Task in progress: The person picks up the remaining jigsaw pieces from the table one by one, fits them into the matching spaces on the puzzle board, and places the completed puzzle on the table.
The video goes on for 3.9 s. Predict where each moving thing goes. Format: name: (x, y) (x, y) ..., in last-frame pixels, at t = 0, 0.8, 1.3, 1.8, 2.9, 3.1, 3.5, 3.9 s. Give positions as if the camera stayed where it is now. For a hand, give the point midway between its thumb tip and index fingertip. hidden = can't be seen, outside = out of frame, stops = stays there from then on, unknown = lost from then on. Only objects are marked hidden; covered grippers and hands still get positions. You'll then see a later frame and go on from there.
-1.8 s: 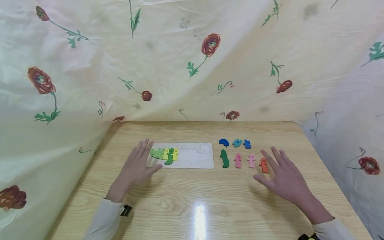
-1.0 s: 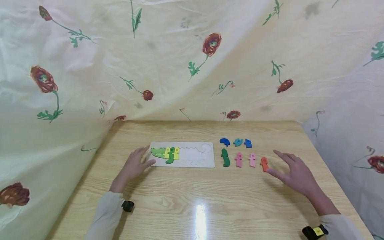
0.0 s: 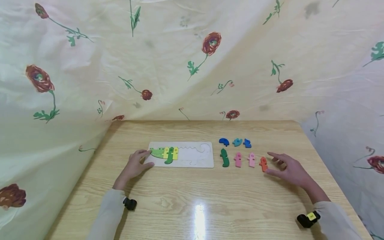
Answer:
orange puzzle piece: (264, 164) (264, 164) (264, 164) (264, 165) (261, 156) (258, 154) (248, 151) (238, 148)
right hand: (274, 162) (271, 163) (270, 164) (270, 165) (267, 157) (263, 154) (254, 151) (244, 148)

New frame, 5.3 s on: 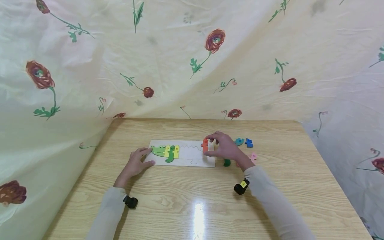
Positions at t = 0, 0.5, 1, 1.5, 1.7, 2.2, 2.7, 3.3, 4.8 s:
orange puzzle piece: (205, 146) (196, 147) (189, 149) (186, 151) (184, 151) (182, 151) stops
right hand: (210, 146) (201, 147) (195, 149) (191, 151) (189, 151) (187, 151) (187, 152) (187, 153) (212, 147)

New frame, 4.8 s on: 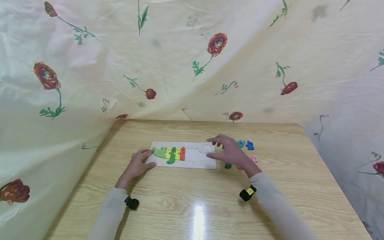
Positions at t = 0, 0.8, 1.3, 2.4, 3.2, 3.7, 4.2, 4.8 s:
light pink puzzle piece: (255, 159) (255, 159) (255, 159) (255, 159) (255, 162) (256, 162) (255, 159) (247, 155)
right hand: (213, 148) (253, 150) (261, 157) (262, 161) (260, 162) (261, 162) (261, 160) (253, 156)

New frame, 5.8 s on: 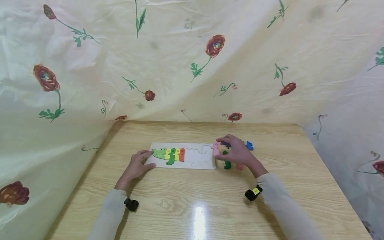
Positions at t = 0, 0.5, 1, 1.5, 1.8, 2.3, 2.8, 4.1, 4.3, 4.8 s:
light pink puzzle piece: (216, 149) (204, 148) (196, 150) (191, 152) (190, 153) (188, 154) stops
right hand: (222, 149) (209, 149) (201, 151) (195, 153) (194, 153) (193, 153) (193, 154) (195, 152) (199, 150) (220, 146)

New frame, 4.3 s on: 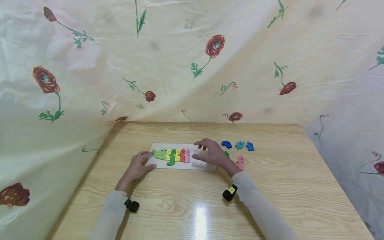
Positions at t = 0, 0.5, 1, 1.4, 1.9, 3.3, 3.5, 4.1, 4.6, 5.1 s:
darker pink puzzle piece: (241, 162) (241, 162) (241, 162) (241, 162) (241, 162) (241, 162) (241, 162) (240, 159) (234, 155) (222, 152)
right hand: (200, 151) (220, 147) (241, 151) (248, 156) (249, 161) (247, 163) (247, 163) (246, 160) (240, 155) (228, 152)

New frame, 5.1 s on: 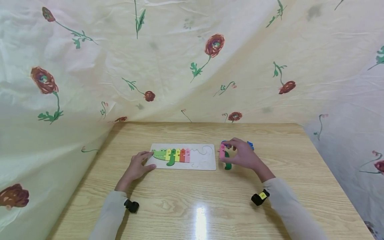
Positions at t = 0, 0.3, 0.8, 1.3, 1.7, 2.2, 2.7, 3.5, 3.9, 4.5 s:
darker pink puzzle piece: (222, 151) (214, 152) (204, 152) (198, 153) (194, 155) stops
right hand: (228, 152) (220, 151) (210, 152) (203, 153) (199, 154) (199, 155) (198, 155) (198, 156) (198, 156) (201, 153)

